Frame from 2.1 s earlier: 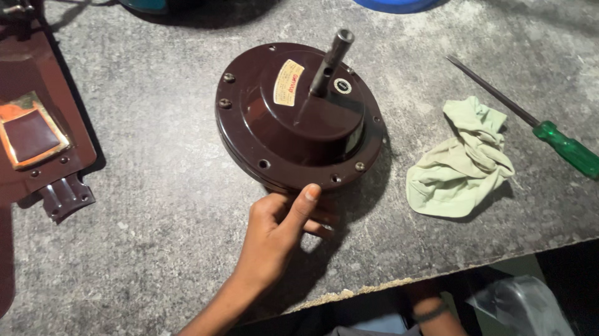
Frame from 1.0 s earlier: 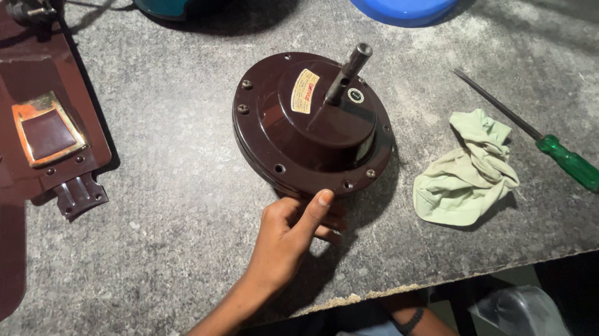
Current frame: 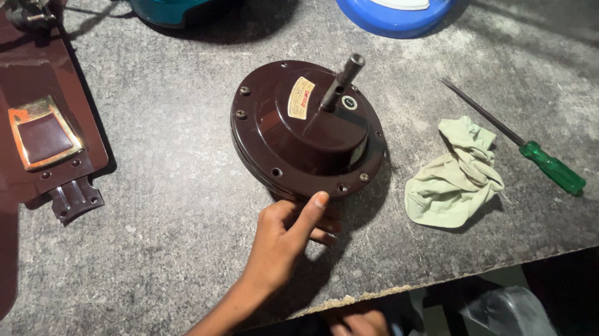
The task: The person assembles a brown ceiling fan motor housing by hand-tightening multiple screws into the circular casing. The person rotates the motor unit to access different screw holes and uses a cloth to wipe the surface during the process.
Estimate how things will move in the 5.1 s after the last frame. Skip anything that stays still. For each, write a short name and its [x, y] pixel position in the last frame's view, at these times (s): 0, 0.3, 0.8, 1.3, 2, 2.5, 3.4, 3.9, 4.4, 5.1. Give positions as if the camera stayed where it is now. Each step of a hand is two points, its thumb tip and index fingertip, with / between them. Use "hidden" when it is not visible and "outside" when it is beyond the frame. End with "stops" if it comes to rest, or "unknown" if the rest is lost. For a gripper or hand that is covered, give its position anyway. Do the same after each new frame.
right hand: [396, 240]/[384, 216] [402, 232]/[391, 209] [357, 200]/[344, 185] [348, 201]/[340, 184] [344, 206]/[347, 185] [355, 197]/[349, 184] [376, 194]/[367, 190] [367, 193]/[369, 193] [364, 195]/[375, 203] [367, 192]/[366, 190]

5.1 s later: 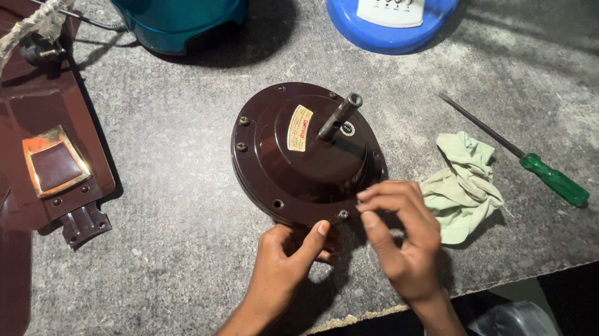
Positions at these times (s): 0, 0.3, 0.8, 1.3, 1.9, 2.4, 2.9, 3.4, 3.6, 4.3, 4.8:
small metal screw: [343, 215] [343, 215] [341, 216] [344, 212] [352, 208] [352, 205] [350, 203] [349, 206] [349, 203] stops
right hand: [366, 215]/[365, 212] [354, 222]/[360, 217] [353, 225]/[351, 198] [361, 216]/[369, 194] [366, 211]/[382, 185] [380, 209]/[391, 193] [363, 212]/[369, 185] [353, 217]/[361, 201] [364, 212]/[367, 192] [356, 219]/[368, 184] [359, 218]/[405, 200]

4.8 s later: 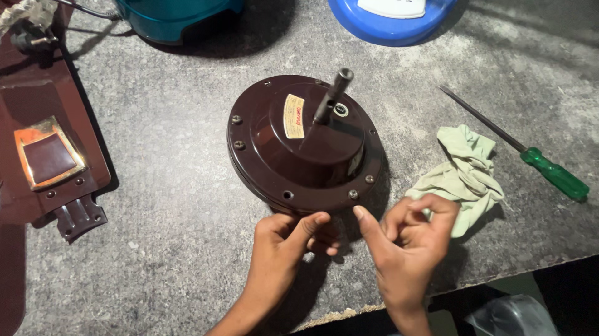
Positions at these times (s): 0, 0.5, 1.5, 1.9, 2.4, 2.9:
small metal screw: [353, 194] [354, 196] [353, 208] stops
right hand: [360, 211]/[407, 193] [349, 209]/[383, 166] [363, 215]/[389, 184] [354, 214]/[383, 203] [362, 214]/[373, 180] [361, 210]/[395, 193]

